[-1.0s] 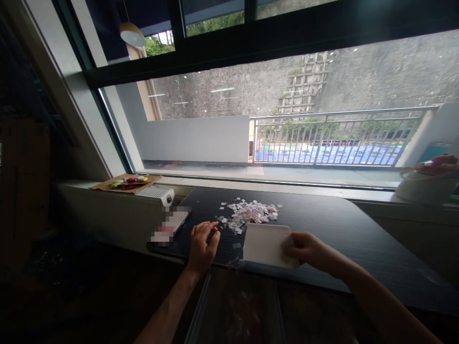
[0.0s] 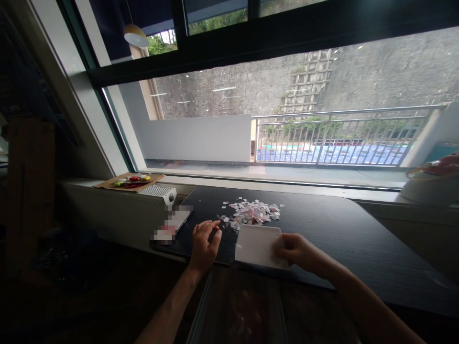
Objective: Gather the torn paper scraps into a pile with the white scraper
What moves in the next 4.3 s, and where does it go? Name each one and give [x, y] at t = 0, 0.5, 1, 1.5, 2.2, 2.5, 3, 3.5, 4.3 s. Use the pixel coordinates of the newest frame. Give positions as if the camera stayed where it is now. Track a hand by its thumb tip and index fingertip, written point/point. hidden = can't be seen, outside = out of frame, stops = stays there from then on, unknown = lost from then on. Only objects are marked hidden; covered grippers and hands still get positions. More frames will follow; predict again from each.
white plastic scraper: [260, 246] [260, 247] [259, 248] [259, 251] [259, 270] [263, 261] [249, 286] [309, 238] [304, 231]
right hand: [274, 256]/[274, 252] [272, 256]/[273, 254] [272, 256]/[273, 254] [272, 260]/[273, 257] [278, 272]/[283, 287] [279, 269]/[278, 279] [268, 302]/[260, 306] [329, 248]/[317, 247] [321, 237]/[318, 237]

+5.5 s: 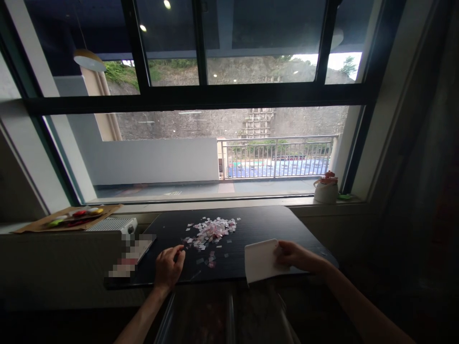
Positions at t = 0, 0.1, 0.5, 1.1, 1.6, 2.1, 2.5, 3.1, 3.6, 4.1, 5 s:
white plastic scraper: [264, 261] [264, 261] [233, 232] [234, 235] [269, 252] [273, 258] [235, 246] [236, 255] [227, 257] [223, 260] [242, 238]
right hand: [276, 262]/[273, 256] [276, 260]/[275, 254] [242, 237]/[243, 233] [244, 239]/[243, 233] [282, 257]/[278, 251] [286, 265]/[281, 257] [245, 250]/[245, 244] [245, 258]/[244, 253] [237, 261]/[234, 255] [235, 262]/[232, 257] [250, 242]/[251, 242]

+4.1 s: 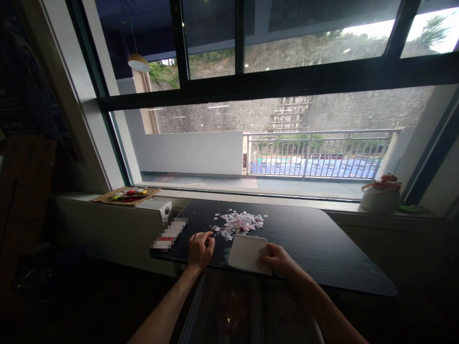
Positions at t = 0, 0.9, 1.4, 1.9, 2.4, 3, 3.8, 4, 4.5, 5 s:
white plastic scraper: [250, 253] [271, 236] [258, 238] [259, 245] [260, 252] [258, 256] [251, 248] [251, 250] [248, 237] [247, 240]
right hand: [263, 258]/[259, 252] [279, 241]/[280, 241] [267, 245]/[267, 243] unknown

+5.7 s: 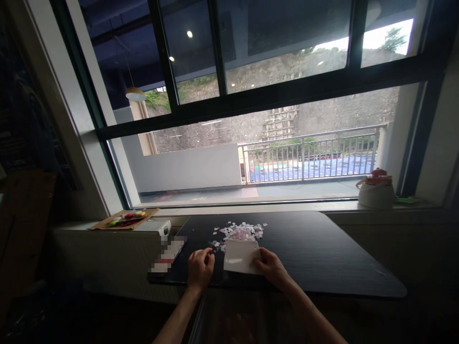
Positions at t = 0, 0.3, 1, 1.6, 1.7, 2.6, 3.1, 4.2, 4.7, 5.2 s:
white plastic scraper: [242, 257] [242, 261] [245, 261] [260, 240] [258, 240] [261, 244] [266, 244] [274, 244] stops
left hand: [212, 254]/[213, 251] [212, 254]/[213, 252] [211, 254]/[213, 251] [211, 255]/[212, 251] [211, 255]/[212, 251] [208, 256]/[209, 251] [208, 255]/[208, 252] [209, 255]/[209, 251] [208, 256]/[208, 251] [230, 260]/[236, 255]
right hand: [255, 260]/[252, 258] [255, 262]/[253, 261] [259, 259]/[254, 256] [268, 242]/[266, 241] [267, 242]/[264, 242] [270, 246]/[268, 243] [275, 246]/[272, 241] [284, 246]/[278, 244] [283, 247]/[277, 246] [287, 247]/[280, 245]

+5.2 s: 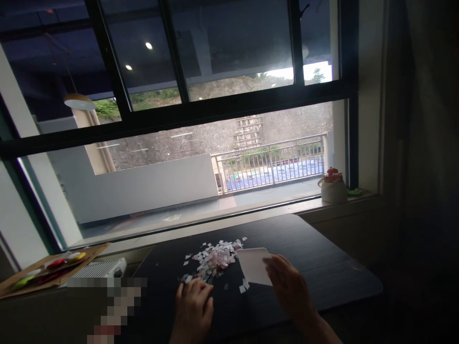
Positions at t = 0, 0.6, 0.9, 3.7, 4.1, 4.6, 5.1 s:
white plastic scraper: [256, 267] [266, 270] [254, 270] [282, 284] [250, 272] [239, 286] [243, 295]
left hand: [205, 299]/[213, 289] [232, 290]/[247, 280] [219, 289]/[228, 279] [196, 330]/[207, 313] [194, 331]/[204, 312] outside/[192, 332] outside/[192, 332]
right hand: [269, 266]/[261, 265] [280, 267]/[273, 266] [268, 268]/[261, 269] [297, 277]/[290, 276] [262, 272]/[261, 280] [250, 283]/[248, 286] [255, 289]/[254, 295]

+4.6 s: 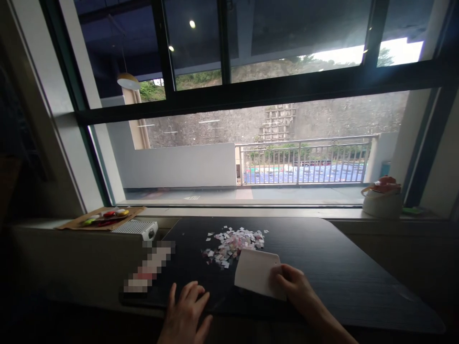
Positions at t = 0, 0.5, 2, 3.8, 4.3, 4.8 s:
white plastic scraper: [259, 273] [262, 282] [251, 259] [304, 271] [306, 292] [292, 267]
right hand: [272, 274]/[268, 275] [276, 281]/[274, 285] [263, 261]/[261, 266] [321, 272]/[318, 275] [323, 290]/[318, 291] [306, 268]/[302, 269]

